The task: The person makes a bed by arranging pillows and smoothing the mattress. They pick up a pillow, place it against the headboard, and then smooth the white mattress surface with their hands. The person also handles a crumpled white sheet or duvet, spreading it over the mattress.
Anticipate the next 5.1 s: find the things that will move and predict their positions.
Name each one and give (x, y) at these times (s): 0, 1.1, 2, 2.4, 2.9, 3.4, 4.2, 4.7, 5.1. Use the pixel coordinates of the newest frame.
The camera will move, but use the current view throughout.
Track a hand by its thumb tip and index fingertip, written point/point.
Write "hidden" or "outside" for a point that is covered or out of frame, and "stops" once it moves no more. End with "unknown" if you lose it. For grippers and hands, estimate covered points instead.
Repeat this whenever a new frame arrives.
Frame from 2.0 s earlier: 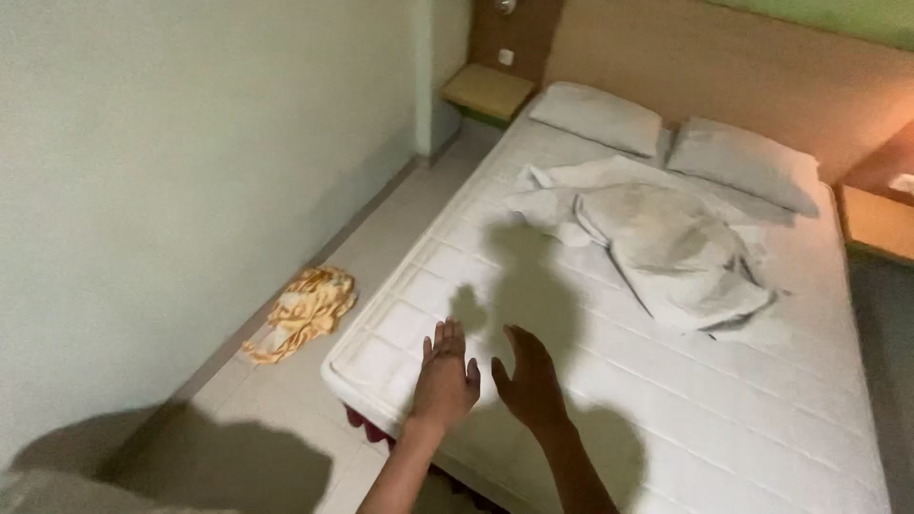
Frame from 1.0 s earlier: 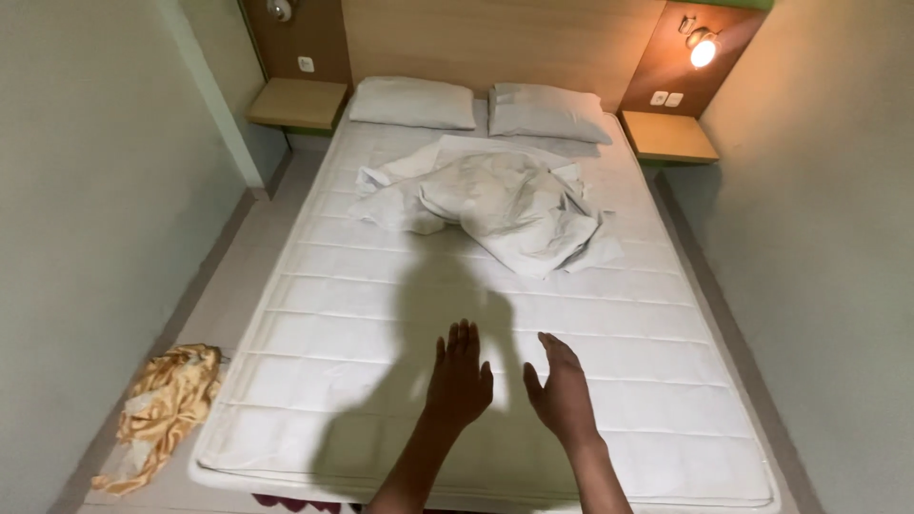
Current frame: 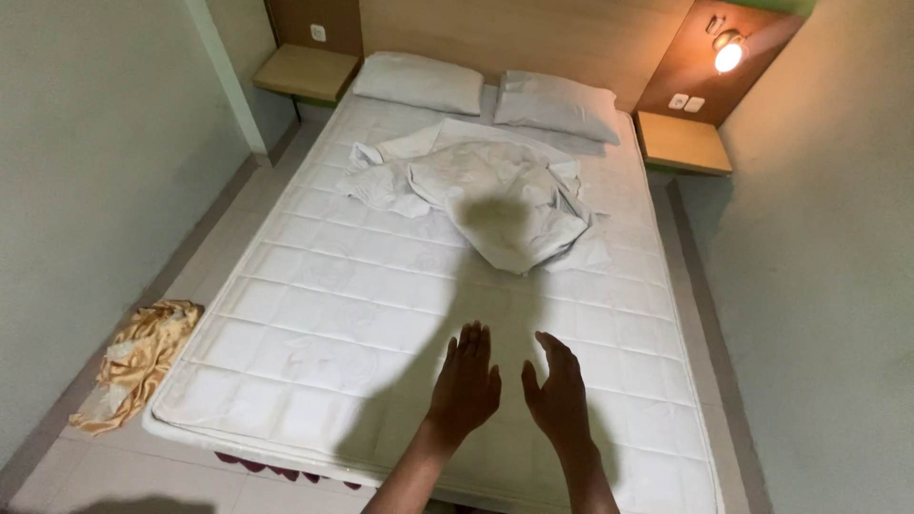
left hand: (494, 369)/(481, 328) (623, 408)/(611, 374) (744, 439)/(727, 409) (800, 460)/(782, 429) (845, 460)/(827, 427) (890, 457)/(857, 417) outside/(888, 392) outside/(882, 349) outside/(906, 310)
right hand: (526, 363)/(541, 332) (665, 395)/(680, 358) (790, 433)/(782, 396) (841, 452)/(836, 416) (879, 457)/(880, 421) outside outside outside outside

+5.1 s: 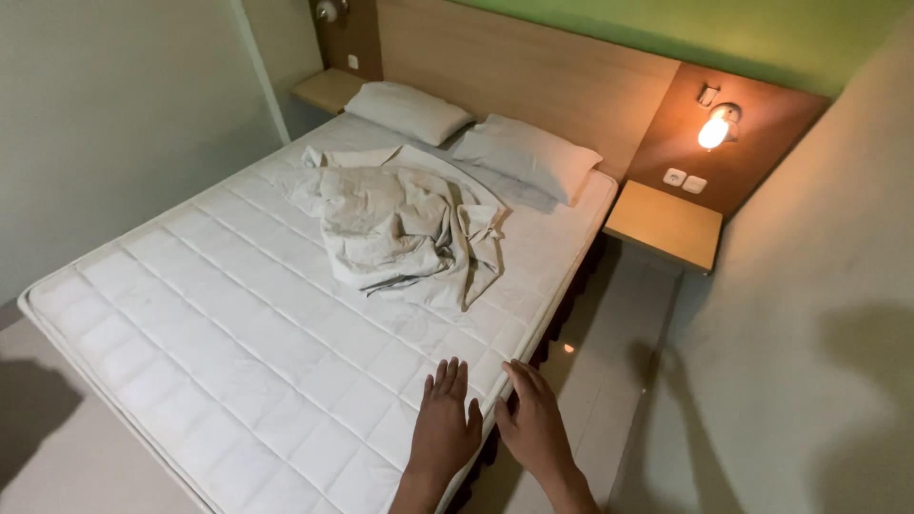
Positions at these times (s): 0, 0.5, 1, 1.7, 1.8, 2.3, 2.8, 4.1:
left hand: (473, 403)/(460, 364) (501, 370)/(487, 334) (506, 315)/(494, 281) (575, 229)/(557, 205) (580, 228)/(561, 205) (604, 195)/(589, 175) (617, 170)/(603, 151) (581, 98)/(568, 84)
right hand: (498, 399)/(507, 363) (521, 364)/(529, 328) (532, 303)/(542, 277) (593, 221)/(598, 199) (597, 215)/(601, 196) (628, 187)/(635, 170) (644, 157)/(649, 141) (607, 88)/(608, 71)

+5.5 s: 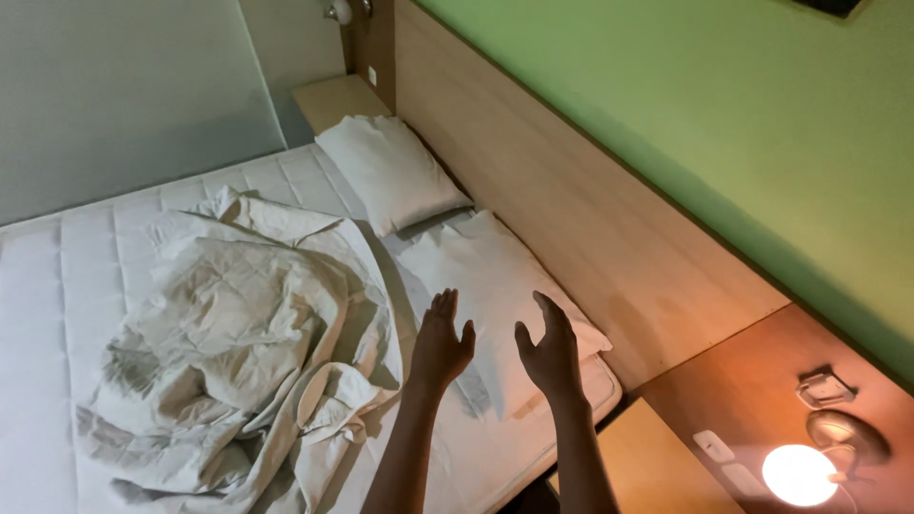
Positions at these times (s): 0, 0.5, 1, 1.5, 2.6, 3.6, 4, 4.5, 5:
white pillow: (500, 300) (500, 300) (500, 300) (500, 300) (449, 290) (476, 324) (488, 335) (489, 352) (492, 358)
left hand: (468, 324)/(452, 291) (471, 284)/(458, 263) (457, 293)/(444, 279) (448, 285)/(431, 267) (450, 297)/(429, 285) (476, 337)/(474, 312) (487, 338)/(486, 318) (501, 324)/(494, 293) (511, 320)/(511, 291)
right hand: (519, 326)/(537, 293) (511, 275)/(521, 250) (489, 292)/(494, 268) (468, 285)/(477, 261) (462, 301)/(465, 284) (498, 346)/(494, 328) (510, 347)/(507, 329) (532, 334)/(553, 314) (532, 345)/(550, 325)

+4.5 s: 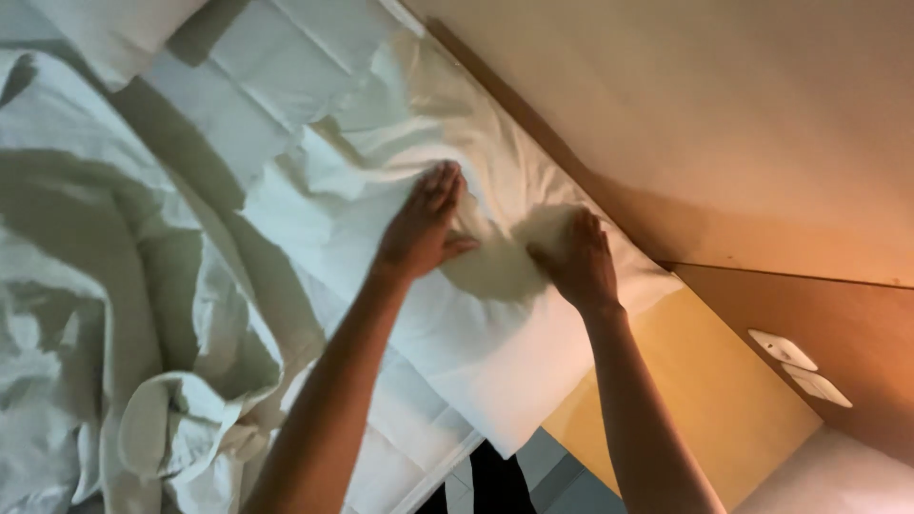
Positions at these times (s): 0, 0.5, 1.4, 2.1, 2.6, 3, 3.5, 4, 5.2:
white pillow: (450, 250) (470, 249) (480, 237) (447, 254) (458, 279) (444, 258) (570, 330) outside outside
left hand: (470, 240)/(456, 174) (491, 216)/(497, 151) (422, 214)/(442, 182) (391, 255)/(438, 146) (389, 266)/(405, 206) (389, 270)/(431, 190) (524, 264)/(528, 248) (755, 456)/(781, 451) (814, 504)/(839, 505)
right hand: (530, 251)/(575, 207) (526, 263)/(563, 219) (517, 271)/(547, 249) (484, 313)/(482, 308) (482, 320)/(548, 229) (482, 303)/(507, 259) (623, 363)/(629, 343) outside outside

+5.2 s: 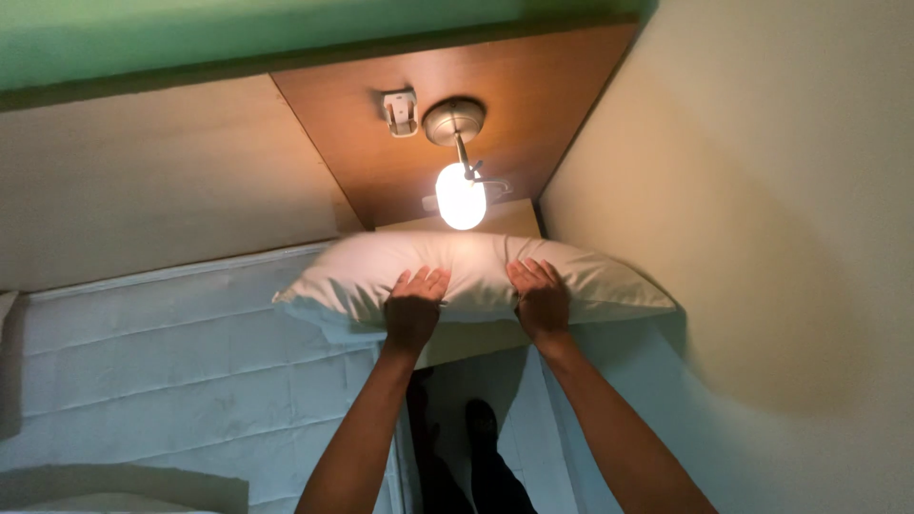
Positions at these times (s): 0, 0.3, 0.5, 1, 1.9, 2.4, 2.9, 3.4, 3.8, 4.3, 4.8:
white pillow: (476, 283) (460, 278) (455, 282) (442, 303) (442, 315) (440, 315) (439, 292) (435, 307) (442, 331) stops
left hand: (434, 289)/(445, 273) (410, 305)/(424, 278) (411, 317)/(421, 285) (437, 334)/(419, 284) (406, 315)/(403, 283) (410, 304)/(407, 287) (408, 278)/(404, 267) (418, 298)/(405, 274) (404, 339)/(381, 308) (347, 415)/(307, 393) outside
right hand: (520, 282)/(510, 265) (502, 286)/(489, 265) (496, 301)/(485, 269) (463, 335)/(467, 277) (470, 322)/(478, 278) (478, 294)/(477, 279) (473, 258)/(472, 246) (475, 279)/(484, 257) (435, 322)/(439, 288) (362, 394)/(347, 355) outside

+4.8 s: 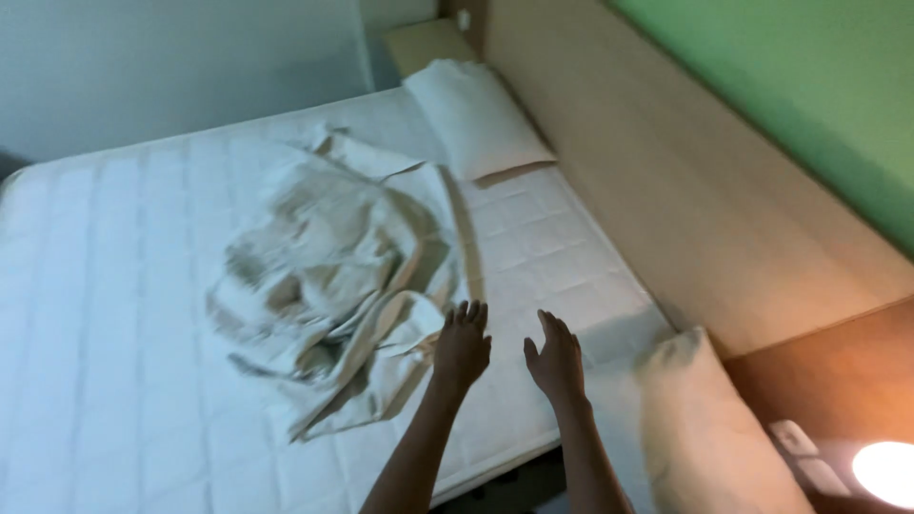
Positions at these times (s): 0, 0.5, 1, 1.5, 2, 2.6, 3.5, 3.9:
left hand: (488, 339)/(482, 304) (291, 364)/(268, 335) (200, 437)/(162, 416) (47, 503)/(4, 479) outside outside outside outside
right hand: (528, 340)/(543, 310) (342, 343)/(348, 308) (253, 393)/(247, 356) (113, 458)/(117, 416) outside/(48, 471) outside outside outside

